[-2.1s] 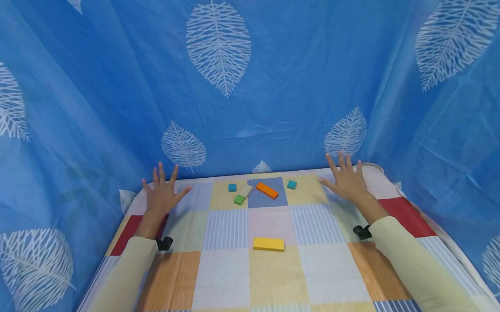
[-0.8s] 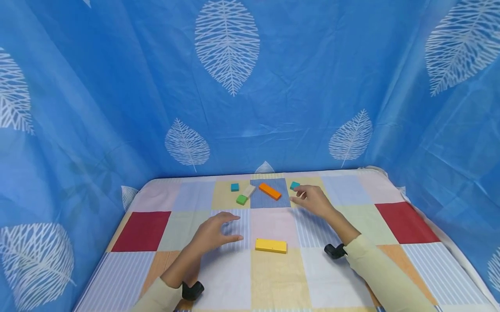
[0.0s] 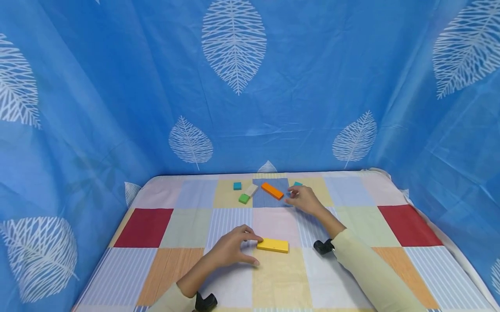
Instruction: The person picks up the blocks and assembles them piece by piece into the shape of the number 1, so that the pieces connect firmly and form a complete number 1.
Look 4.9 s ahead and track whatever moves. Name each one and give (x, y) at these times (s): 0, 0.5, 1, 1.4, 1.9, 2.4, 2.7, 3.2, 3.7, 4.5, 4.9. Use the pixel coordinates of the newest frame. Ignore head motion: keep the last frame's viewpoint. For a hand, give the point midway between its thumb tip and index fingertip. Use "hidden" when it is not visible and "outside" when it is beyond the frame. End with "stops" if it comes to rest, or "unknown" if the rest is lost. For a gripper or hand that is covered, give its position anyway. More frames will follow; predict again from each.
long yellow block: (273, 245) (273, 245) (273, 246) (273, 246) (269, 242) (264, 242) (261, 244) stops
long orange block: (273, 191) (272, 191) (272, 190) (273, 191) (273, 191) (275, 194) (276, 198) (275, 206) (270, 212) (267, 217) (265, 218)
left hand: (262, 253) (264, 250) (264, 248) (264, 246) (261, 243) (256, 246) (254, 247) stops
right hand: (288, 196) (282, 197) (281, 197) (281, 197) (283, 196) (286, 198) (288, 202) (286, 210) (281, 218) (277, 226) (275, 230)

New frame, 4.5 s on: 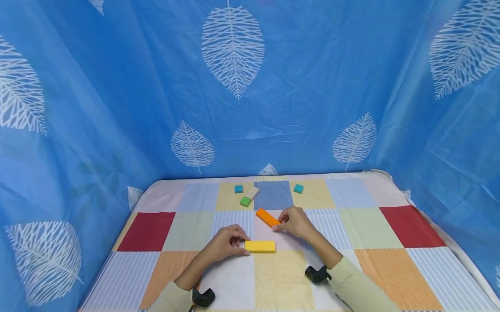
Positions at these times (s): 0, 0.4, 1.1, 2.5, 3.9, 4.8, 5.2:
long orange block: (268, 218) (266, 220) (263, 222) (263, 222) (259, 227) stops
right hand: (278, 228) (276, 231) (271, 226) (265, 214) (264, 219) (262, 221) (261, 223)

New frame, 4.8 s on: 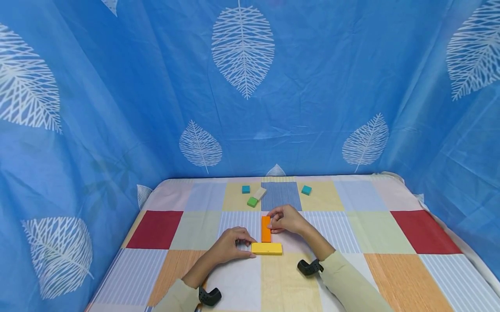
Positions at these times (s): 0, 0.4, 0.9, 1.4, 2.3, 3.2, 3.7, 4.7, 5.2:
right hand: (269, 222) (268, 224) (268, 224) (268, 224) (270, 219) (270, 198) (267, 191) (263, 192) (263, 195)

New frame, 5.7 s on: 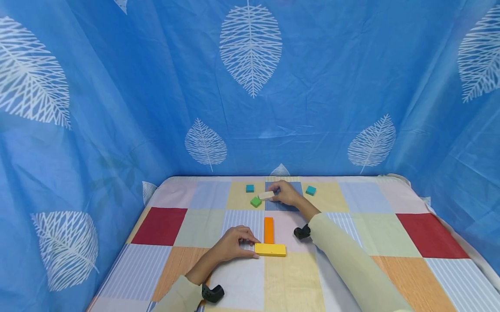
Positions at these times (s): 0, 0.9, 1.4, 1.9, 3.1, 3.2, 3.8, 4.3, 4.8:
plain wooden block: (266, 195) (269, 200) (268, 203) (269, 204) (270, 206) stops

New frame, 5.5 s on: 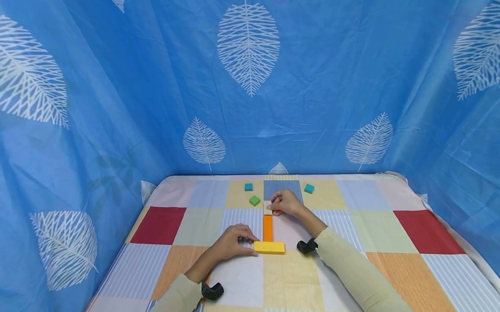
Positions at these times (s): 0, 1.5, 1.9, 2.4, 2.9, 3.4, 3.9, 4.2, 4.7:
right hand: (271, 205) (270, 205) (274, 194) (283, 180) (289, 179) (296, 178) (301, 179) (304, 182) (309, 187)

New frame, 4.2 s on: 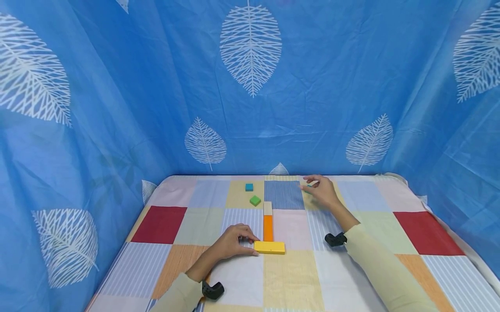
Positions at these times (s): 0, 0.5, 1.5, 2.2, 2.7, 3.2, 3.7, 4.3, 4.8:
small teal square block: (310, 188) (310, 188) (309, 188) (309, 190) (307, 189) (304, 189) (299, 189) (290, 192) (283, 193)
right hand: (304, 183) (310, 187) (314, 190) (314, 192) (312, 191) (309, 191) (304, 191) (294, 194) (287, 195)

